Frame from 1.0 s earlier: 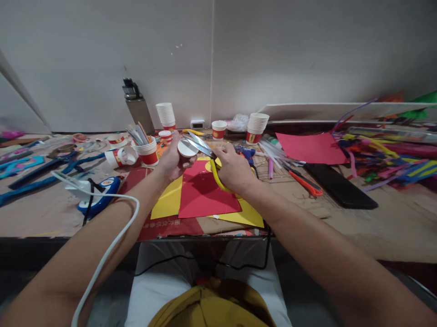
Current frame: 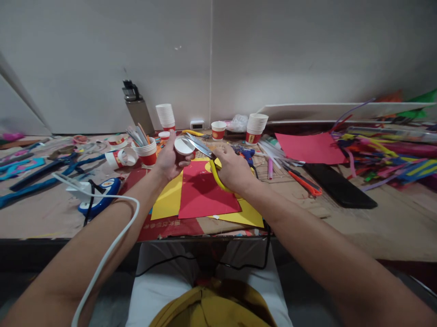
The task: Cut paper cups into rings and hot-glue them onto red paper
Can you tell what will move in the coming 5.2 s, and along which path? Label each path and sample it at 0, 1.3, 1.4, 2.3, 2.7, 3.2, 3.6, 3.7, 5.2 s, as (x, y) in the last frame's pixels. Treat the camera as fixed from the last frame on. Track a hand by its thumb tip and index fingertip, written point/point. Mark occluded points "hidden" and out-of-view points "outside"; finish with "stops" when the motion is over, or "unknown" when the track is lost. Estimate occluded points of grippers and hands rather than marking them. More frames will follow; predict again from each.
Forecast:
scissors with yellow and red handles: (211, 156) (211, 157) (210, 157) (217, 148) (215, 152) (216, 151) (215, 151) (214, 152) (212, 153)
white round paper cup bottom: (184, 145) (183, 144) (183, 145) (194, 141) (185, 150) (184, 147) (186, 145) (186, 143) (190, 148)
left hand: (172, 123)/(189, 141) (167, 123)/(191, 141) (166, 124)/(190, 142) (200, 151)/(193, 133) (194, 153)/(191, 141) (179, 132)/(190, 141) (176, 127)/(195, 140) (174, 126)/(192, 140) (176, 128)/(196, 142)
right hand: (213, 164)/(213, 155) (213, 164)/(212, 156) (214, 164)/(212, 156) (217, 155)/(214, 148) (215, 160)/(215, 153) (213, 156)/(212, 149) (211, 158)/(211, 147) (211, 160)/(210, 147) (213, 163)/(211, 148)

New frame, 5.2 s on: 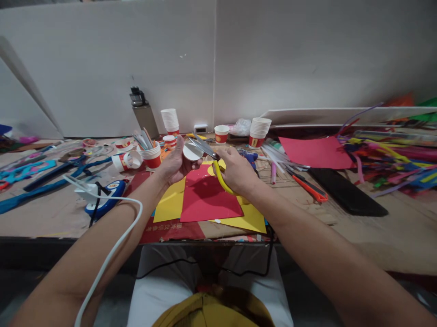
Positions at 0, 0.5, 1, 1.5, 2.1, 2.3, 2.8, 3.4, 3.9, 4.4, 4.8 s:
scissors with yellow and red handles: (214, 157) (220, 151) (219, 152) (226, 153) (217, 193) (206, 204) stops
white round paper cup bottom: (193, 152) (198, 148) (198, 149) (181, 162) hidden hidden hidden hidden hidden hidden hidden
red paper cup ring: (195, 155) (195, 155) (195, 155) (195, 155) (195, 155) (195, 155) (195, 155) (192, 147) (198, 148) (209, 158) (211, 156)
left hand: (179, 132)/(198, 146) (194, 143)/(201, 137) (202, 158)/(200, 142) (185, 165)/(180, 158) (188, 154)/(188, 158) (188, 155)/(187, 160) (191, 155)/(189, 156) (194, 153)/(190, 153) (198, 145)/(196, 148) (203, 145)/(204, 150) (204, 145)/(203, 147)
right hand: (215, 166)/(213, 152) (216, 158)/(214, 152) (216, 158)/(214, 150) (222, 160)/(221, 155) (224, 202)/(219, 196) (220, 210)/(207, 203) (218, 171)/(219, 167) (223, 168)/(223, 168) (198, 178)/(198, 181) (214, 149)/(212, 152) (217, 146)/(218, 152)

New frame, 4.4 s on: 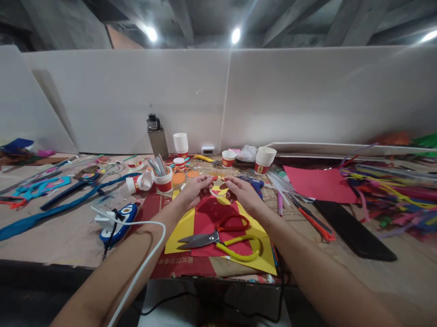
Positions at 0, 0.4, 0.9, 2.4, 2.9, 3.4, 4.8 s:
scissors with yellow and red handles: (215, 238) (215, 238) (215, 238) (215, 238) (215, 238) (215, 237) (225, 187)
red paper cup ring: (218, 187) (220, 186) (222, 188) (212, 192) hidden hidden (196, 174)
left hand: (214, 178)/(214, 180) (215, 177)/(214, 177) (214, 177)/(218, 180) (224, 192)/(220, 191) unknown
right hand: (224, 182)/(222, 182) (228, 181)/(227, 184) (229, 181)/(229, 185) (217, 176)/(217, 176) (223, 188)/(220, 187) (233, 243)/(227, 229) (222, 193)/(220, 188)

